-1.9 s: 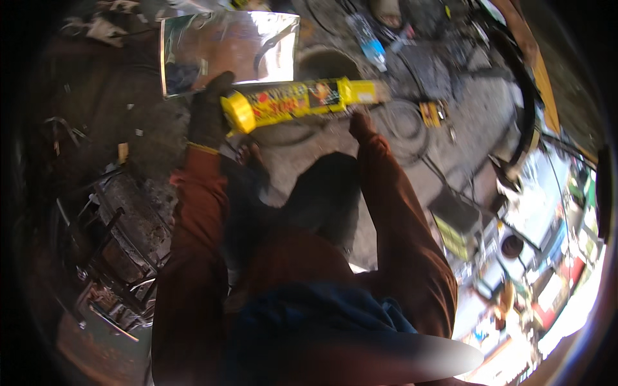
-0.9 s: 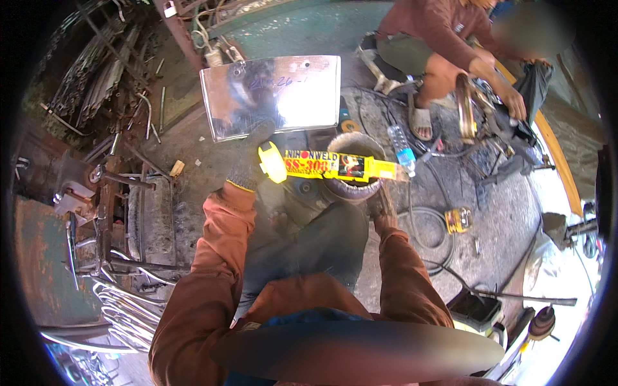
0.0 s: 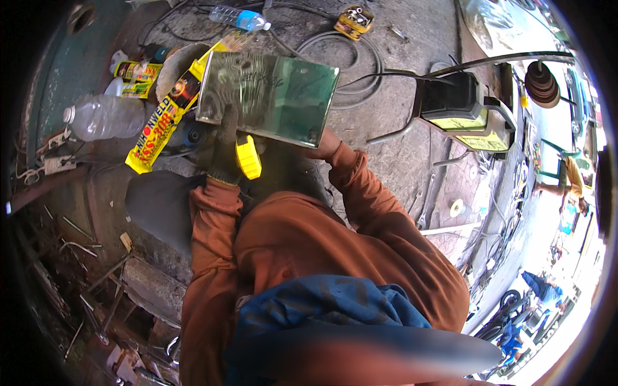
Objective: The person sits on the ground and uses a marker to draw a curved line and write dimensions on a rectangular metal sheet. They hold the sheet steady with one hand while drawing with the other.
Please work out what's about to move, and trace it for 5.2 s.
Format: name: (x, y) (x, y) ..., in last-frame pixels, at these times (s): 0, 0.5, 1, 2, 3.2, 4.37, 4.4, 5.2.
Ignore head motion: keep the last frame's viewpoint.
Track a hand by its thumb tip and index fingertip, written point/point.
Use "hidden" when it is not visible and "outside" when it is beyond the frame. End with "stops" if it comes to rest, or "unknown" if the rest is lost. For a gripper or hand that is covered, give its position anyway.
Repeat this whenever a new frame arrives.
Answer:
shiny rectangular metal sheet: (267, 96) (288, 112) (269, 95) (267, 98) stops
yellow tape measure: (248, 157) (257, 172) (257, 163) (218, 158) stops
white marker pen: hidden hidden (346, 96) (316, 124) (300, 125) (296, 122) (296, 122) (293, 126)
left hand: (232, 112)/(250, 112) (261, 137)/(258, 112) (235, 145)/(235, 117) (218, 120)/(220, 124) stops
right hand: (285, 144)/(276, 129) (311, 153)/(300, 140) (326, 99)/(321, 104) (313, 121)/(298, 103) (291, 122)/(292, 109) (287, 121)/(288, 108) (287, 121)/(288, 108) (283, 125)/(282, 111)

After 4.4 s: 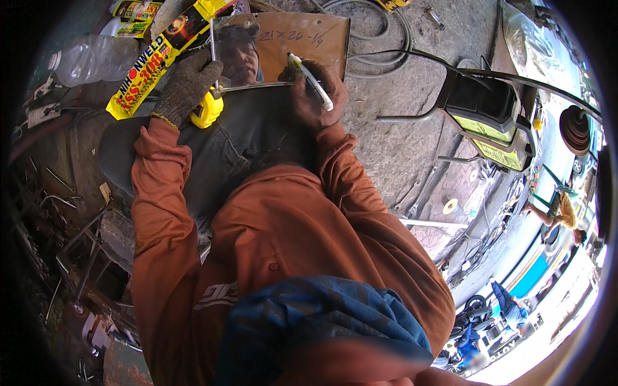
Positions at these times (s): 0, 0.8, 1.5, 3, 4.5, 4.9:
white marker pen: (310, 81) (305, 85) (295, 83) (314, 74) (314, 71) (332, 72)
right hand: (299, 78)/(304, 63) (295, 82)/(297, 66) (282, 80)/(284, 66) (300, 69)/(301, 58) (303, 65)/(305, 54) (320, 67)/(327, 55)

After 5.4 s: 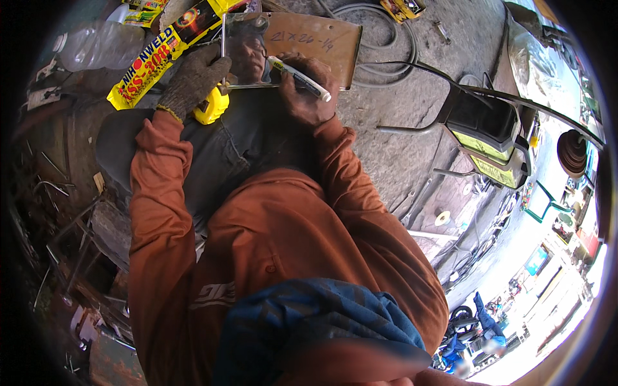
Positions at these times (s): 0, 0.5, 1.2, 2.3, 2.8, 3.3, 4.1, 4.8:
white marker pen: (300, 78) (330, 82) (319, 81) (298, 75) (294, 68) (297, 71) (320, 79) (308, 82)
right hand: (285, 79)/(286, 66) (316, 78)/(317, 62) (305, 78)/(305, 66) (285, 71)/(282, 63) (279, 67)/(281, 56) (279, 68)/(281, 59) (303, 73)/(310, 58) (292, 80)/(295, 66)

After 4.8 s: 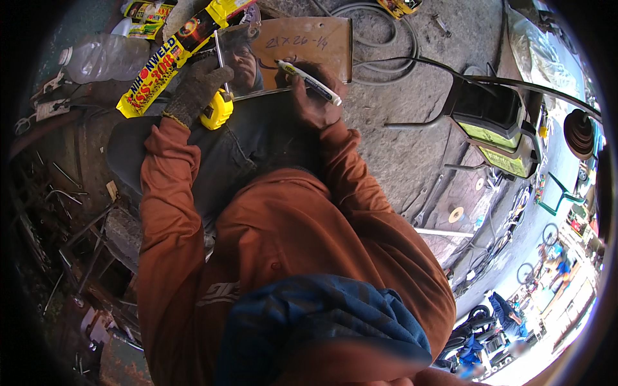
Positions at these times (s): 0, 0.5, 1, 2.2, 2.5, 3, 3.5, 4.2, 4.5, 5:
white marker pen: (310, 82) (299, 79) (297, 79) (294, 76) (294, 75) (315, 75) (294, 76) (297, 76) (308, 76) (321, 76)
right hand: (294, 81)/(296, 67) (281, 81)/(283, 64) (281, 77)/(281, 62) (278, 78)/(278, 61) (278, 77)/(277, 61) (298, 69)/(300, 56) (277, 76)/(280, 62) (282, 73)/(283, 61) (291, 73)/(293, 60) (307, 71)/(308, 61)

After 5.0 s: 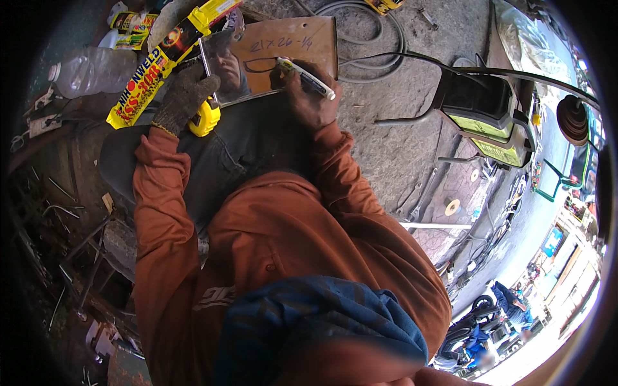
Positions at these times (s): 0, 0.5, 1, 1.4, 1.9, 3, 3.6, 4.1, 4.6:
shiny rectangular metal sheet: (270, 57) (270, 56) (272, 56) (271, 56) (270, 56) (271, 55) (269, 56) (271, 57) (281, 49)
yellow tape measure: (204, 118) (204, 118) (206, 117) (205, 118) (205, 119) (208, 118) (207, 118) (206, 118) (209, 102)
white marker pen: (306, 77) (321, 75) (326, 64) (319, 62) (317, 61) (279, 63) (293, 50) (313, 94) (376, 73)
left hand: (214, 80)/(213, 79) (216, 81)/(215, 79) (216, 76)/(216, 78) (211, 76)/(216, 73) (211, 79)/(213, 73) (214, 77)/(216, 74) (213, 77)/(215, 75) (214, 78)/(214, 80) (219, 58)/(223, 56)
right hand: (291, 73)/(292, 63) (310, 68)/(308, 61) (307, 61)/(305, 58) (299, 61)/(299, 55) (298, 59)/(297, 53) (262, 67)/(260, 58) (274, 54)/(272, 45) (305, 89)/(306, 77) (370, 56)/(373, 47)

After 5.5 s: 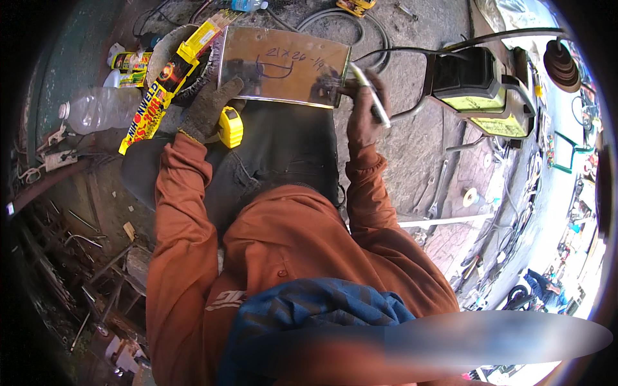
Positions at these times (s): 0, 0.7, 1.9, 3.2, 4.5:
white marker pen: (370, 95) (341, 91) (325, 99) (323, 93) (324, 93)
left hand: (238, 82)/(237, 89) (247, 102)/(242, 93) (234, 120)/(247, 97) (242, 109)/(245, 100) (238, 115)/(243, 95)
right hand: (367, 85)/(363, 70) (324, 79)/(324, 69) (304, 91)/(306, 77) stops

